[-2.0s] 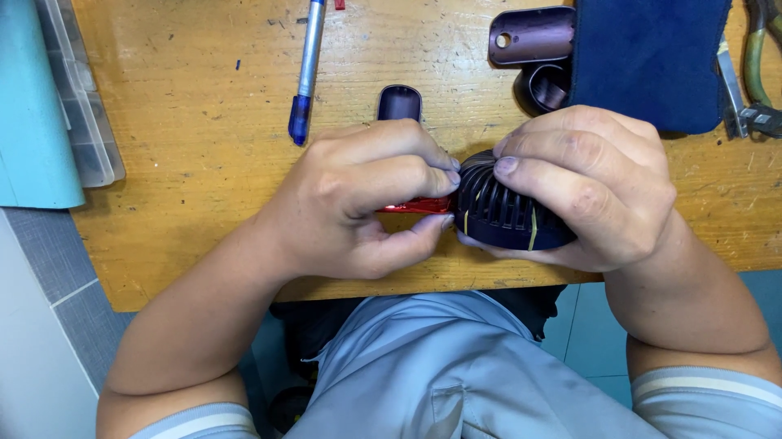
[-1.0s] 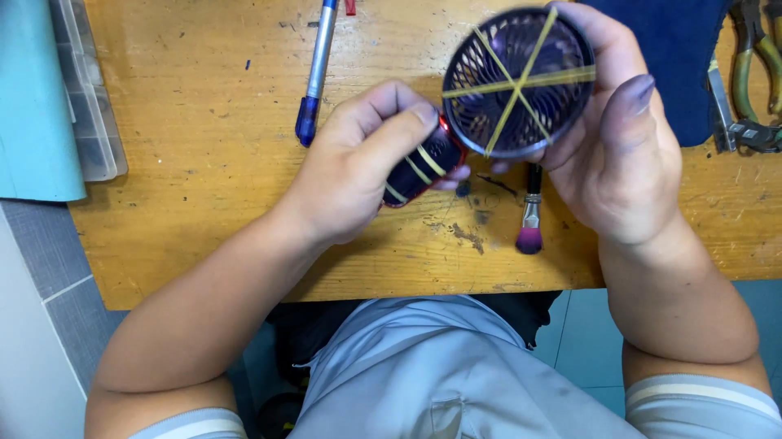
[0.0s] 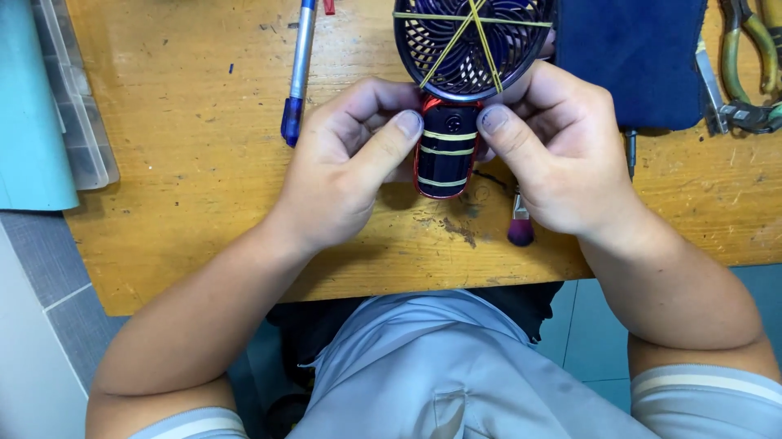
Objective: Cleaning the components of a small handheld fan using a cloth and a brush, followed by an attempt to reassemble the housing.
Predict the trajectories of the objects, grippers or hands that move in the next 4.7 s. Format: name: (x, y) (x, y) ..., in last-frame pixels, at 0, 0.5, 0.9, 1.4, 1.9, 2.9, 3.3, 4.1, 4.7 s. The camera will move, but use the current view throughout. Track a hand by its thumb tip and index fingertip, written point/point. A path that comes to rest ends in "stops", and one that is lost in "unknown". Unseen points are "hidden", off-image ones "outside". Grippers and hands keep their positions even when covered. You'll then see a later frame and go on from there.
purple handheld fan with rubber bands: (464, 71) (448, 85) (449, 87) (478, 77) (514, 109) (511, 138) (514, 142) (480, 74) (473, 66)
left hand: (417, 123)/(431, 109) (431, 141)/(409, 114) (433, 142)/(419, 108) (427, 131)/(436, 98) (446, 151)/(437, 115) (445, 156)/(447, 109) (437, 156)/(440, 115) (446, 163)/(439, 116) (425, 126)/(420, 116)
right hand: (482, 112)/(477, 107) (460, 136)/(460, 115) (463, 138)/(466, 118) (495, 113)/(491, 100) (536, 171)/(506, 105) (610, 146)/(507, 42) (604, 154)/(501, 32) (545, 108)/(495, 77) (486, 126)/(480, 112)

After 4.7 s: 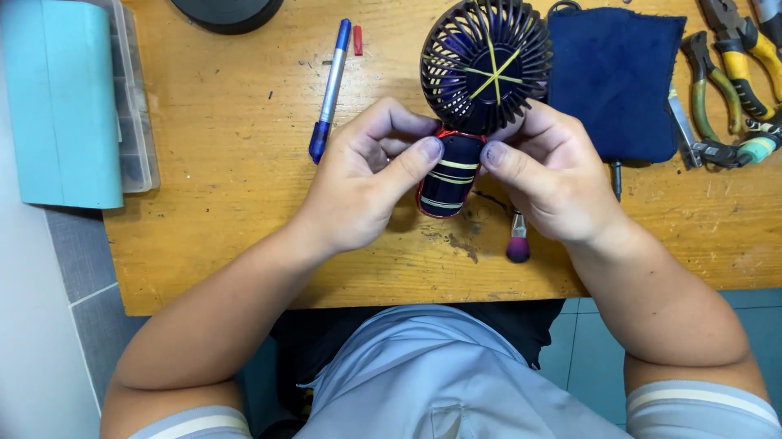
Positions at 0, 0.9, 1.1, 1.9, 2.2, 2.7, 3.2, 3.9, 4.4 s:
purple handheld fan with rubber bands: (477, 98) (483, 117) (489, 124) (465, 104) (476, 111) (489, 107) stops
navy blue cloth: (613, 83) (605, 85) (613, 83) (557, 88) (597, 88) (495, 181) (435, 194) (386, 175) (418, 198)
purple handle cover with hole: hidden (549, 66) (545, 64) (546, 44) (571, 80) (666, 213) (506, 173) (460, 132) (433, 107)
left hand: (434, 148)/(430, 141) (471, 207)/(467, 170) (463, 204)/(448, 170) (439, 172)/(420, 125) (455, 182)/(428, 135) (454, 201)/(464, 200) (471, 204)/(470, 171) (395, 118)/(419, 136) (423, 170)/(435, 122)
right hand: (486, 151)/(480, 140) (556, 72)/(548, 50) (539, 69)/(545, 40) (584, 29)/(591, 50) (685, 5)/(672, 46) (683, 197)/(663, 166) (521, 168)/(551, 173) (506, 193)/(507, 152) (488, 198)/(492, 151)

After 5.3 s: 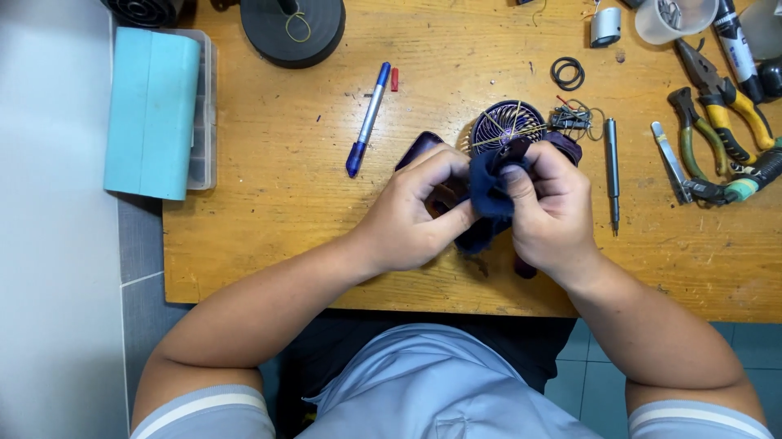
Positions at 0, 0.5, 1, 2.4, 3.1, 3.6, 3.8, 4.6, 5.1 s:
navy blue cloth: (487, 195) (489, 205) (488, 208) (481, 220) (498, 228) (472, 223) (466, 232) (482, 219) (472, 221)
purple handle cover with hole: (513, 151) (494, 169) (489, 174) (474, 179) (495, 184) (480, 188) (481, 207) (492, 179) hidden
left hand: (482, 199)/(476, 183) (472, 181)/(464, 181) (467, 177)/(473, 166) (463, 186)/(455, 182) (477, 199)/(483, 173) (462, 177)/(464, 162) (466, 186)/(473, 177) (457, 175)/(475, 158) (473, 191)/(479, 176)
right hand: (506, 160)/(498, 163) (501, 172)/(492, 159) (498, 182)/(496, 165) (489, 194)/(473, 157) (496, 183)/(494, 193) (518, 180)/(485, 160) (515, 174)/(482, 158) (497, 194)/(498, 173) (490, 191)/(487, 179)

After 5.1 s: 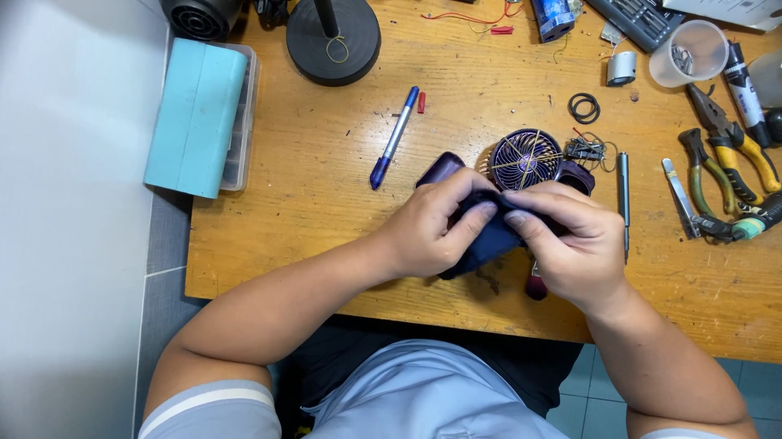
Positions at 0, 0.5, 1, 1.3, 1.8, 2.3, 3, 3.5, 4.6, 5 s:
navy blue cloth: (490, 237) (478, 222) (480, 223) (481, 224) (479, 223) (474, 214) (483, 220) (494, 234) (508, 216) (504, 219)
left hand: (493, 208)/(499, 194) (478, 189)/(472, 198) (482, 191)/(489, 189) (484, 199)/(482, 193) (483, 192)/(486, 191) (473, 165)/(479, 181) (475, 191)/(503, 166) (478, 230)/(513, 175) (485, 216)/(482, 220) (484, 218)/(494, 215)
right hand: (509, 210)/(507, 198) (505, 228)/(497, 189) (508, 229)/(502, 190) (507, 231)/(502, 192) (509, 232)/(503, 190) (484, 251)/(489, 191) (501, 221)/(492, 205) (519, 209)/(539, 190) (531, 196)/(519, 222) (523, 197)/(521, 203)

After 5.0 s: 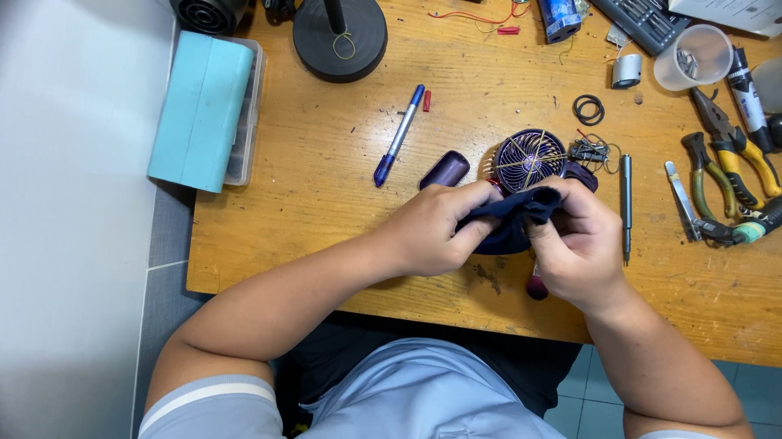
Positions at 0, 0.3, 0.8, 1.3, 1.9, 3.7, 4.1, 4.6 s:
navy blue cloth: (510, 219) (513, 222) (512, 232) (515, 225) (483, 236) (495, 216) (519, 207) (535, 194)
left hand: (489, 218)/(499, 215) (487, 217)/(501, 218) (488, 227)/(492, 229) (500, 216)/(510, 211) (500, 192)/(508, 218) (480, 190)/(476, 191) (486, 193)/(500, 166) (502, 216)/(501, 210)
right hand: (528, 197)/(526, 203) (527, 199)/(518, 202) (536, 202)/(524, 216) (551, 193)/(530, 186) (511, 218)/(506, 202) (508, 47)/outside (526, 204)/(529, 177) (555, 180)/(547, 162)

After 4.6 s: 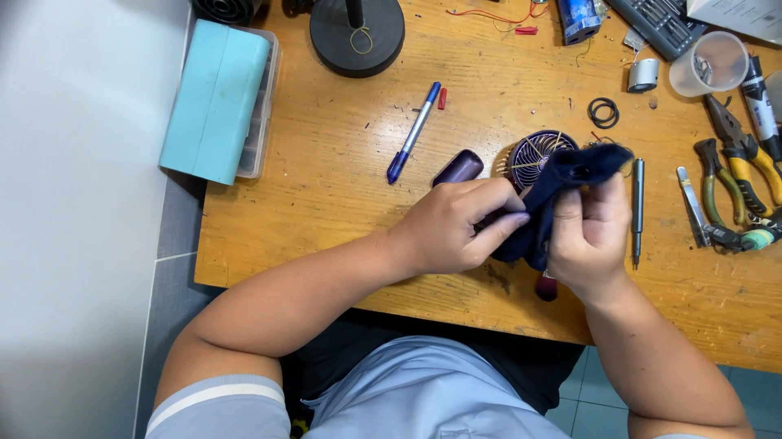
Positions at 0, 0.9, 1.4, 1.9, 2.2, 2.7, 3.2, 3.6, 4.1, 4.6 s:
navy blue cloth: (552, 195) (530, 209) (524, 223) (522, 251) (538, 233) (542, 234) (534, 218) (523, 222) (568, 198) (641, 163)
purple handle cover with hole: hidden hidden (510, 184) (511, 189) (512, 193) (513, 198) (505, 193) (501, 184) (504, 167) (521, 187)
left hand: (521, 217)/(519, 210) (501, 184)/(503, 188) (500, 192)/(498, 211) (511, 239)/(507, 210) (510, 211)/(515, 179) (507, 199)/(511, 189) (501, 196)/(499, 193) (501, 193)/(502, 187) (478, 156)/(475, 165) (499, 176)/(496, 180)
right hand: (571, 183)/(564, 164) (543, 193)/(539, 198) (530, 200)/(517, 210) (513, 233)/(495, 226) (519, 223)/(518, 231) (536, 203)/(531, 234) (545, 193)/(530, 205) (518, 205)/(513, 228) (602, 187)/(571, 187) (612, 156)/(634, 136)

